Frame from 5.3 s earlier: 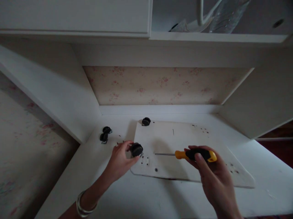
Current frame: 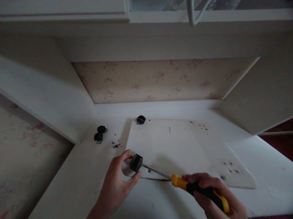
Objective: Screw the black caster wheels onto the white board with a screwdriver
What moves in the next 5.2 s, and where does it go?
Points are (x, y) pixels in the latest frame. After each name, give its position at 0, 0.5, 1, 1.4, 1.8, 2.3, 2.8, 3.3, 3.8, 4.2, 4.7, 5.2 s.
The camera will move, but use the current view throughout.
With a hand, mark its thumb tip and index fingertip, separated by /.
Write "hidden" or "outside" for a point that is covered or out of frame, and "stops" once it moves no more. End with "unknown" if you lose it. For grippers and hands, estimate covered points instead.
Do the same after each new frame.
yellow and black screwdriver: hidden (184, 180) (178, 174) (158, 156) (157, 155) (154, 154) (153, 155) (156, 155) (156, 155) (159, 155) (159, 155) (157, 155)
black caster wheel: (136, 163) (136, 163) (135, 163) (135, 163) (135, 158) stops
left hand: (136, 170)/(129, 151) (136, 168)/(130, 151) (135, 169)/(131, 151) (137, 168)/(131, 152) (130, 161)/(126, 148) (130, 170)/(133, 166) (132, 173)/(136, 167) stops

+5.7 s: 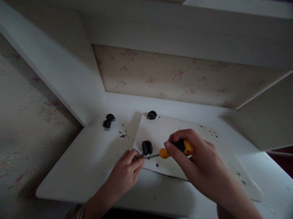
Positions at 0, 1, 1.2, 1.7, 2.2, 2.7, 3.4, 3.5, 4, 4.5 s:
yellow and black screwdriver: (172, 150) (164, 146) (165, 147) (168, 145) (164, 147) (162, 147) (159, 151) (158, 159) (159, 163) (160, 162)
left hand: (142, 163)/(146, 160) (138, 159)/(144, 157) (139, 160)/(144, 158) (139, 163)/(145, 161) (140, 163)/(144, 163) (138, 160)/(143, 159) (133, 154)/(133, 147) stops
right hand: (168, 146)/(171, 143) (166, 150)/(159, 131) (167, 150)/(160, 133) (172, 150)/(166, 129) (169, 149)/(162, 131) (167, 151)/(160, 130) (166, 161)/(159, 136) (164, 164)/(159, 147) (162, 168)/(162, 150) (171, 170)/(166, 151)

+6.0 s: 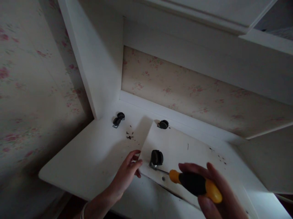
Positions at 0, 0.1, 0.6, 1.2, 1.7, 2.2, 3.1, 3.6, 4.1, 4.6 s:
yellow and black screwdriver: (188, 181) (188, 181) (188, 180) (188, 179) (187, 182) (186, 185) (187, 184) (182, 185) (187, 184) (187, 182)
left hand: (142, 160)/(141, 153) (142, 160)/(141, 153) (142, 161)/(141, 153) (142, 162)/(141, 154) (151, 164)/(144, 150) (151, 165)/(145, 149) (150, 166)/(144, 150) (148, 164)/(143, 152) (141, 157)/(141, 154) (139, 155)/(141, 155)

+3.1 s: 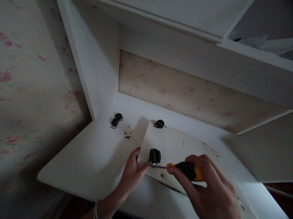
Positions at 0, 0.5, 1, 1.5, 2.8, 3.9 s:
yellow and black screwdriver: (179, 170) (176, 170) (180, 170) (180, 168) (182, 170) (191, 173)
small dark screw: hidden hidden hidden hidden (138, 141) (146, 156)
left hand: (148, 162)/(142, 147) (146, 160)/(141, 149) (140, 154)/(140, 151) (138, 153)/(139, 153) (138, 140)/(138, 141) (146, 157)/(147, 157)
right hand: (174, 169)/(183, 161) (184, 181)/(178, 159) (187, 180)/(183, 160) (182, 180)/(182, 159) (183, 178)/(179, 162) (198, 179)/(196, 165)

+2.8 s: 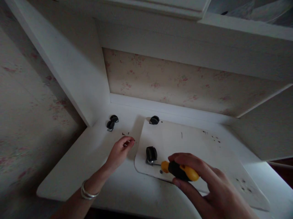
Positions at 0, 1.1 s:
yellow and black screwdriver: (174, 168) (187, 169)
small dark screw: (134, 141) (143, 156)
left hand: (133, 141)/(134, 141) (143, 157)/(144, 156)
right hand: (175, 177)/(171, 161) (193, 174)/(192, 159)

